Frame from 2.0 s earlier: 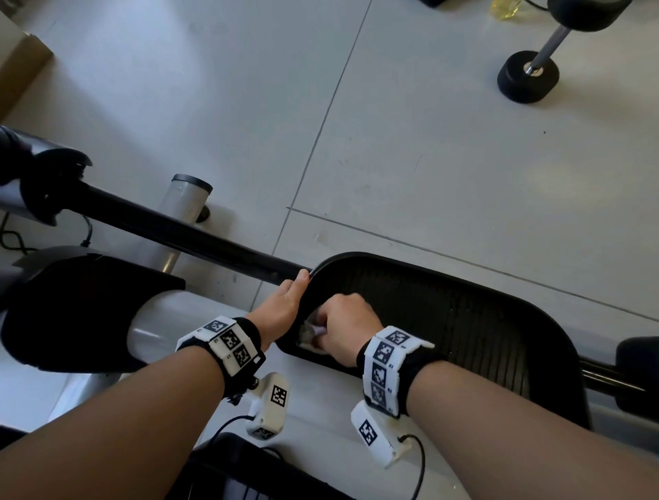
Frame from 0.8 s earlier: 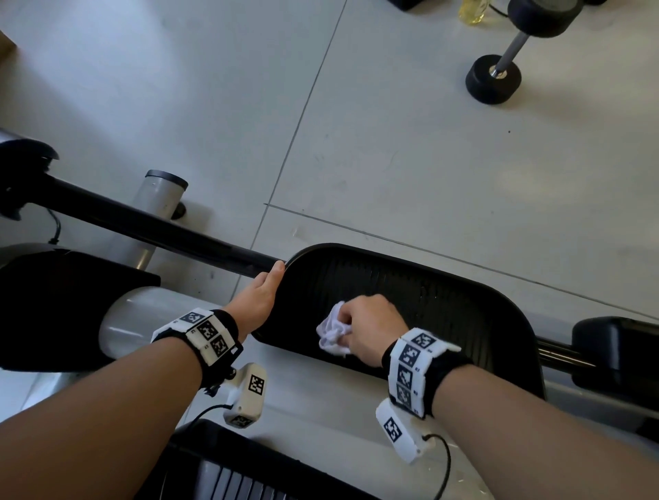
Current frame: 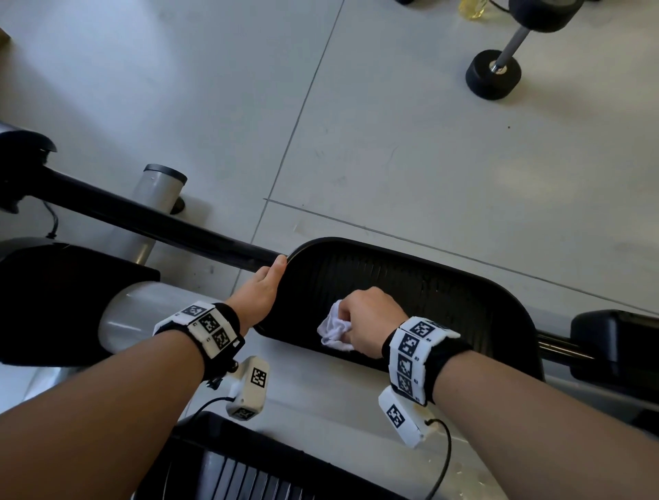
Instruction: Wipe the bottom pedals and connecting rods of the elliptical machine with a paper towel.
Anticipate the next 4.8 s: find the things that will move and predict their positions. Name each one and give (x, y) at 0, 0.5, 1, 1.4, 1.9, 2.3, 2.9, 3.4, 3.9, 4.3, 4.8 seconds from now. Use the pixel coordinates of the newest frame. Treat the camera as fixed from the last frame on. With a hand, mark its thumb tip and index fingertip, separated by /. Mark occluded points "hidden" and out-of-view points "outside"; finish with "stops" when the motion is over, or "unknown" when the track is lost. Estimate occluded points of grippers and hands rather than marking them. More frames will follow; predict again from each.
crumpled white paper towel: (334, 328) (370, 344) (382, 279) (368, 339) (384, 276) (371, 332) (422, 286) (408, 353) (419, 292) (408, 352) (422, 306)
left hand: (284, 249)/(288, 268) (284, 250)/(288, 267) (284, 251)/(290, 268) (284, 249)/(289, 268) (284, 251)/(290, 268) (286, 251)/(290, 269) (285, 252)/(288, 267) (283, 251)/(288, 268) (283, 254)/(298, 280) stops
right hand: (354, 332)/(353, 334) (385, 348)/(392, 352) (399, 288)/(399, 291) (385, 343)/(386, 347) (400, 284)/(399, 287) (388, 338)/(387, 340) (447, 289)/(444, 297) (426, 359)/(431, 366) (436, 299)/(437, 301) (430, 362)/(426, 364) (442, 310)/(444, 311)

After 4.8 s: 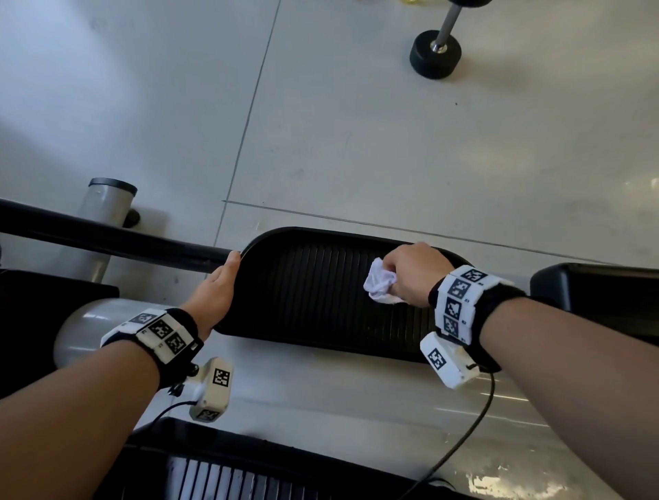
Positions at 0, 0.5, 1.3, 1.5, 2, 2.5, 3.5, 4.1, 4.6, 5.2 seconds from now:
crumpled white paper towel: (381, 282) (408, 300) (408, 297) (406, 329) (428, 281) (436, 341) (408, 310) (364, 298) (363, 278) (359, 328)
left hand: (237, 247)/(256, 270) (237, 248)/(260, 270) (235, 247)/(246, 265) (233, 246)/(242, 267) (236, 248)/(255, 270) (235, 248)/(251, 266) (237, 247)/(255, 271) (237, 246)/(255, 272) (237, 248)/(254, 273) (237, 250)/(250, 280)
right hand: (400, 284)/(401, 284) (421, 305)/(431, 304) (432, 304)/(429, 306) (428, 328)/(426, 332) (448, 297)/(445, 297) (454, 345)/(445, 339) (421, 315)/(425, 315) (369, 298)/(366, 290) (378, 280)/(368, 274) (373, 330)/(373, 330)

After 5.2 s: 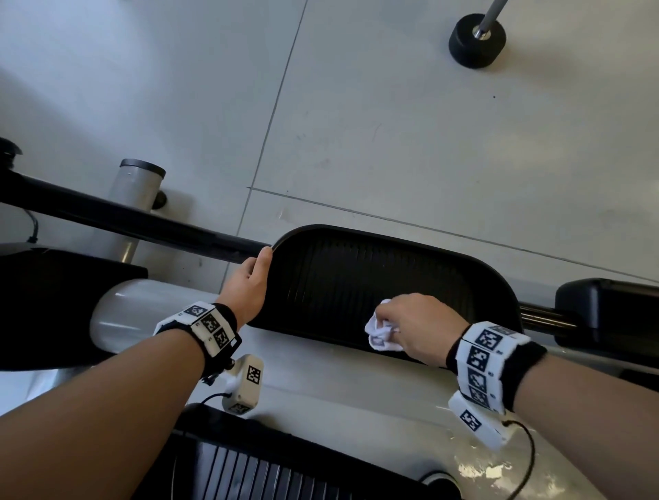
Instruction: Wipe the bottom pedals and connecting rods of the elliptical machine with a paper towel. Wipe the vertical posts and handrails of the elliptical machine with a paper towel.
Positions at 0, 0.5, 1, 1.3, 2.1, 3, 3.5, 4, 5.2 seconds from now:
crumpled white paper towel: (381, 330) (381, 385) (327, 370) (299, 363) (279, 352) (344, 372) (305, 371) (277, 373) outside
left hand: (266, 245)/(276, 273) (265, 244)/(276, 269) (266, 244)/(276, 274) (266, 244)/(275, 271) (266, 244)/(274, 273) (265, 244)/(275, 271) (266, 244)/(274, 269) (256, 263)/(257, 285) outside
right hand: (395, 333)/(395, 333) (404, 387)/(394, 390) (340, 376)/(332, 375) (317, 371)/(301, 365) (294, 368)/(274, 362) (348, 377)/(343, 369) (324, 373)/(305, 378) (300, 372)/(286, 378) outside/(8, 494)

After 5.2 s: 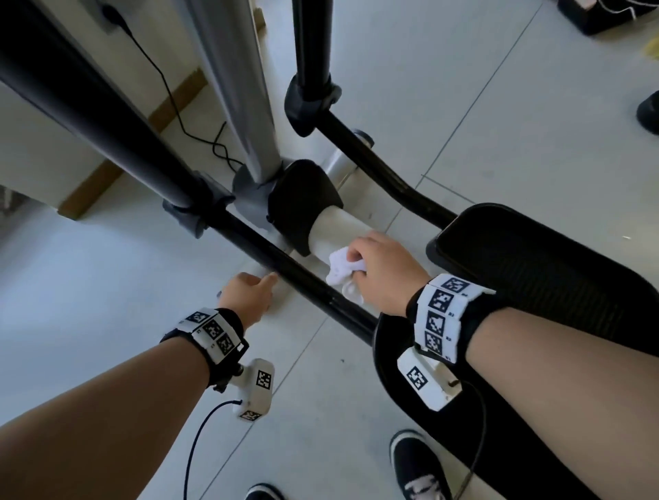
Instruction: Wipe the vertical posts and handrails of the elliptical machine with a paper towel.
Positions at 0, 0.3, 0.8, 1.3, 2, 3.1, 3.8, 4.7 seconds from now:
crumpled white paper towel: (344, 271) (316, 290) (258, 250) (260, 251) (294, 231) (321, 204) (294, 221) (252, 201)
left hand: (274, 272)/(270, 294) (245, 237)/(247, 261) (226, 219)/(242, 228) (229, 219)/(244, 228) (241, 215)/(245, 226) (248, 222)/(249, 228) stops
right hand: (360, 269)/(353, 262) (323, 288)/(327, 280) (262, 243)/(268, 236) (262, 246)/(267, 244) (300, 227)/(302, 231) (324, 203)/(322, 199) (294, 219)/(297, 215) (256, 205)/(249, 202)

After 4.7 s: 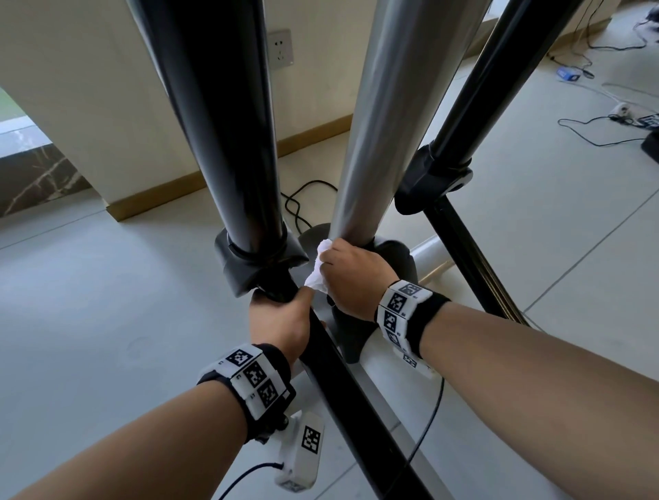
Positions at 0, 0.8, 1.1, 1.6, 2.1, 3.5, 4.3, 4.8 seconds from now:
crumpled white paper towel: (320, 268) (386, 235) (382, 229) (447, 203) (464, 244) hidden (434, 187) (417, 198)
right hand: (325, 275)/(316, 268) (389, 240)/(389, 245) (384, 233)/(384, 246) (452, 201)/(448, 200) (481, 258)/(480, 264) (471, 168)/(467, 171) (439, 192)/(428, 195) (432, 221)/(410, 202)

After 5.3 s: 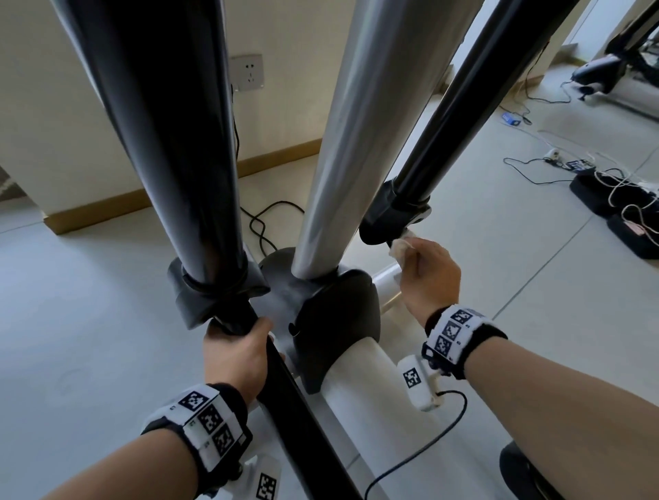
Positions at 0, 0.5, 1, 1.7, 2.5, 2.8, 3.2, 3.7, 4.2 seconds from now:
crumpled white paper towel: (401, 249) (418, 224) (356, 272) (253, 241) (223, 250) (198, 225) outside hidden hidden
left hand: (265, 324)/(260, 334) (266, 324)/(258, 335) (264, 317)/(257, 333) (8, 74)/(111, 138) unknown
right hand: (407, 254)/(398, 247) (435, 199)/(424, 218) (373, 251)/(369, 262) (262, 197)/(263, 224) (236, 205)/(203, 232) (228, 148)/(224, 168) unknown

